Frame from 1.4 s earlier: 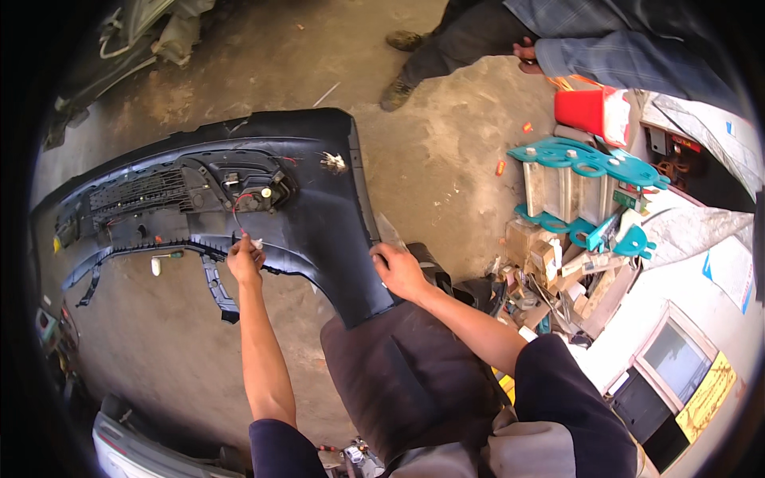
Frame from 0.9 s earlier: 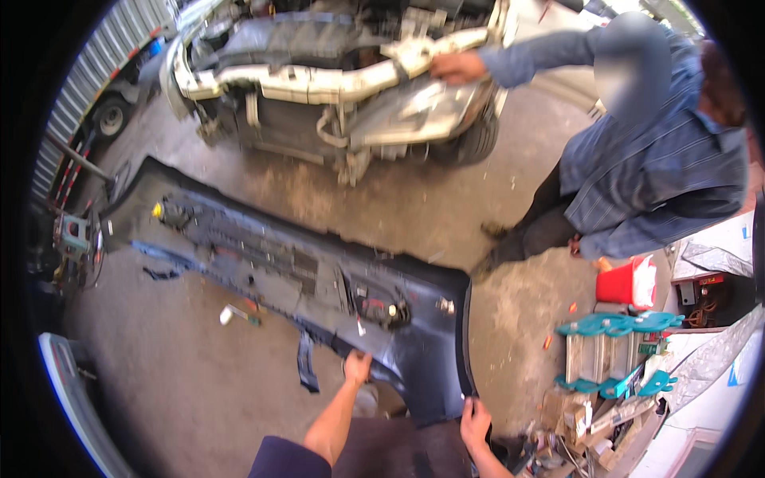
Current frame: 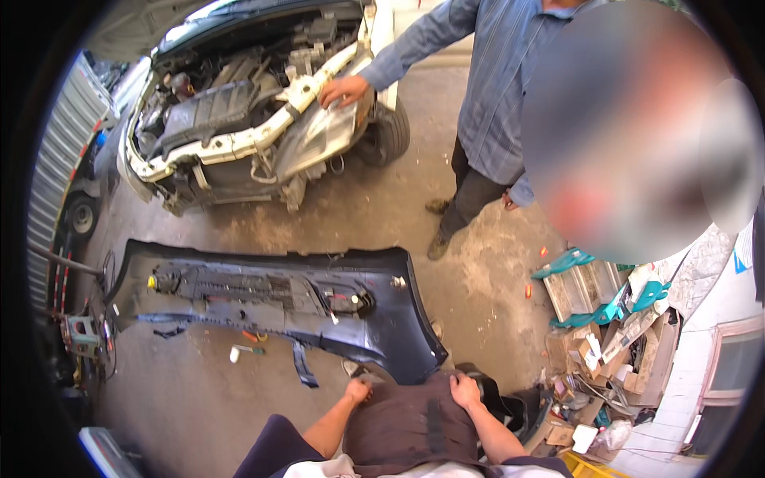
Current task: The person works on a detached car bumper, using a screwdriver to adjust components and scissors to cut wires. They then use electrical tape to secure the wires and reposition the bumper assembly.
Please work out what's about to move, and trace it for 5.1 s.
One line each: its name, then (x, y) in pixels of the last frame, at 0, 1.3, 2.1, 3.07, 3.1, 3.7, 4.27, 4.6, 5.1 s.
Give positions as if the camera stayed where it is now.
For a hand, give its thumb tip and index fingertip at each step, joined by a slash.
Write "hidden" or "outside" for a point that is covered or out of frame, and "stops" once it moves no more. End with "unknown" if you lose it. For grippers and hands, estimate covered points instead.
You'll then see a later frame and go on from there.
scissors with pale blue-grey handles: hidden hidden hidden (245, 123) (248, 143) (342, 293) (355, 308) stops
small white wire connector: (333, 319) (333, 319) (333, 319) (333, 319) (333, 319) (338, 316) (351, 318) stops
left hand: (369, 382)/(371, 389) (423, 282)/(423, 287) (379, 235)/(394, 239) (396, 260)/(401, 264) (382, 275)/(386, 278) (337, 317)/(342, 315) (346, 322)/(354, 318) stops
right hand: (450, 377)/(454, 378) (443, 168)/(442, 172) outside (259, 103)/(254, 124) (267, 124)/(260, 147) (344, 298)/(355, 297) (360, 308)/(365, 305) stops

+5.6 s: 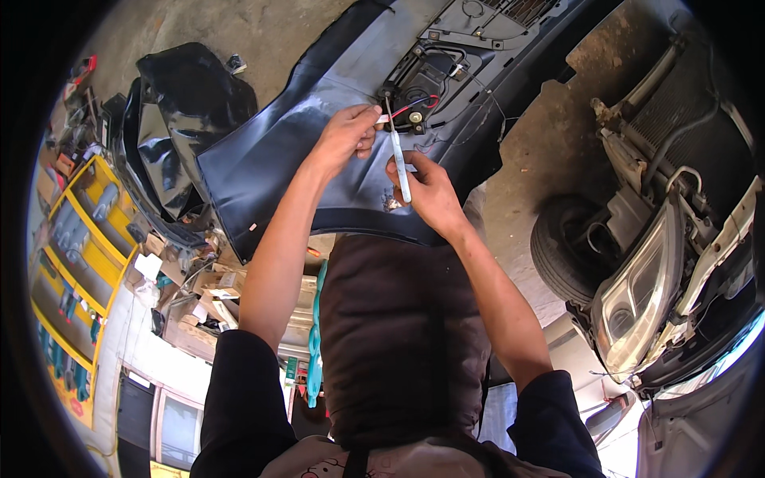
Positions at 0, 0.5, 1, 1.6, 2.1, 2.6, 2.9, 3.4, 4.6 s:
scissors with pale blue-grey handles: (397, 146) (404, 145) (467, 153) (447, 181) (458, 208) (492, 163) (497, 132) (443, 66) (474, 81)
red and black fog lamp lead: (414, 104) (418, 72) (418, 72) (418, 72) (442, 86) (465, 105) (443, 89) (438, 95) (474, 95)
small white wire connector: (382, 119) (362, 117) (294, 204) hidden hidden hidden hidden hidden hidden
left hand: (380, 108)/(379, 126) (369, 110)/(378, 124) (319, 190)/(327, 182) (190, 141)/(190, 134) (431, 50)/(431, 57) (447, 89)/(448, 101) (406, 74)/(412, 78) (423, 93)/(425, 96) (471, 88)/(469, 92)
right hand: (389, 167)/(391, 168) (397, 168)/(401, 174) (454, 158)/(455, 170) (436, 197)/(439, 203) (450, 226)/(461, 223) (483, 183)/(494, 168) (481, 149)/(496, 137) (434, 94)/(447, 73) (458, 99)/(466, 83)

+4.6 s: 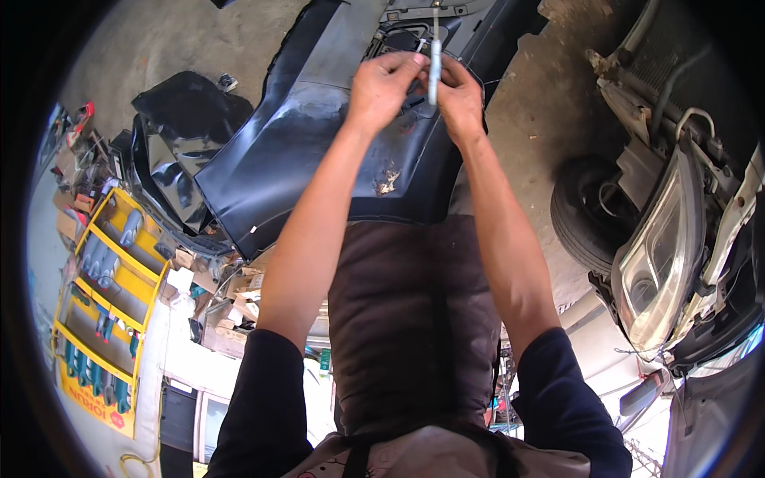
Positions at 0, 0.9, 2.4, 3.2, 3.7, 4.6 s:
scissors with pale blue-grey handles: (435, 53) (472, 75) (447, 101) (447, 99) (442, 101) (435, 101)
red and black fog lamp lead: (422, 67) (437, 90) (410, 76) (404, 74) (404, 71) (395, 71)
left hand: (425, 61)/(428, 65) (414, 83)/(425, 88) (435, 82)/(436, 82) (431, 77)/(431, 78) (429, 76)/(430, 79) (416, 76)/(418, 82)
right hand: (420, 74)/(430, 56) (442, 87)/(456, 75) (438, 122)/(455, 104) (439, 121)/(455, 103) (434, 123)/(452, 106) (436, 109)/(424, 120)

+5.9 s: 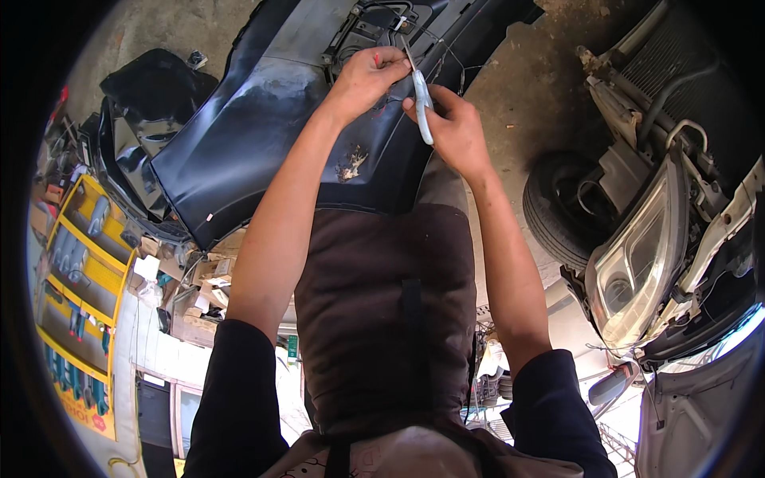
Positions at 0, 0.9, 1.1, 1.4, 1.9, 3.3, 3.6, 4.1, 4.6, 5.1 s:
scissors with pale blue-grey handles: (420, 86) (427, 86) (429, 85) (429, 88) (428, 88) (464, 85) (422, 96) (433, 91) stops
red and black fog lamp lead: (379, 60) (385, 63) (386, 60) (391, 63) (394, 67) (388, 60) (406, 60) (419, 62) stops
left hand: (412, 65)/(410, 72) (417, 67)/(414, 76) (417, 65)/(418, 74) (415, 72)/(416, 73) (415, 71)/(415, 70) (417, 63)/(416, 43) (414, 63)/(417, 44) (422, 70)/(420, 57) (419, 68)/(417, 65) (417, 68)/(415, 67)
right hand: (408, 103)/(419, 102) (418, 99)/(415, 103) (416, 107)/(429, 100) (424, 113)/(437, 99) (426, 111)/(437, 108) (445, 90)/(453, 97) (419, 122)/(437, 103) (421, 112)/(434, 110) stops

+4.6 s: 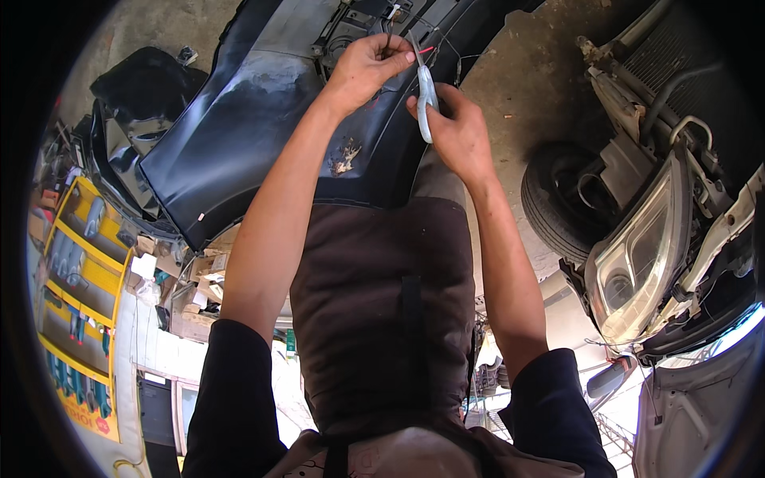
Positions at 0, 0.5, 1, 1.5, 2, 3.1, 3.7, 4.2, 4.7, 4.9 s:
scissors with pale blue-grey handles: (424, 80) (424, 81) (420, 77) (418, 78) (412, 77) (411, 81) (421, 87) (445, 79) (500, 146) (500, 93)
red and black fog lamp lead: (414, 53) (414, 53) (410, 49) (406, 50) (394, 52) (401, 55) (395, 62) (395, 60) (391, 38) (389, 33)
left hand: (412, 58)/(411, 55) (411, 57)/(409, 57) (410, 49)/(408, 55) (406, 51)/(407, 56) (393, 51)/(400, 56) (402, 58)/(400, 59) (398, 63)/(398, 66) (396, 64)/(403, 61) (394, 42)/(395, 51) (388, 38)/(389, 50)
right hand: (413, 102)/(425, 101) (415, 102)/(428, 100) (407, 100)/(423, 94) (408, 101)/(424, 95) (404, 90)/(399, 106) (400, 101)/(408, 107) (431, 93)/(410, 110) (460, 83)/(433, 95) (487, 146)/(493, 151) (482, 101)/(502, 107)

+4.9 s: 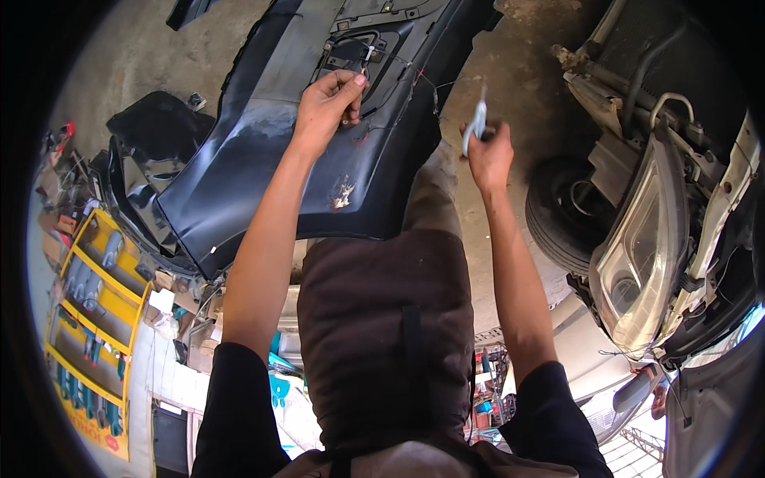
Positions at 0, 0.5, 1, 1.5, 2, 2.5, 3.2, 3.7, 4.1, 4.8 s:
scissors with pale blue-grey handles: (479, 116) (436, 46) (436, 64) (445, 55) (426, 117) (406, 169) (420, 202) (456, 69) (447, 67) (422, 57)
thin black wire with red tip: (429, 81) (429, 81) (429, 81) (406, 110) hidden hidden (390, 158) (359, 161) (339, 158) (340, 184)
left hand: (361, 79)/(366, 90) (344, 79)/(345, 73) (381, 143)/(370, 124) (383, 157)/(378, 143) (426, 112)/(433, 113) (419, 139)/(415, 141) (369, 166)/(377, 165) (364, 187)/(370, 191) (362, 181)/(369, 187) (355, 223)/(360, 228)
right hand: (463, 126)/(484, 129) (437, 79)/(438, 68) (445, 92)/(446, 81) (462, 50)/(455, 61) (418, 139)/(435, 132) (404, 190)/(422, 179) (423, 218)/(424, 208) (453, 84)/(465, 80) (447, 73)/(462, 68) (366, 187)/(363, 182)

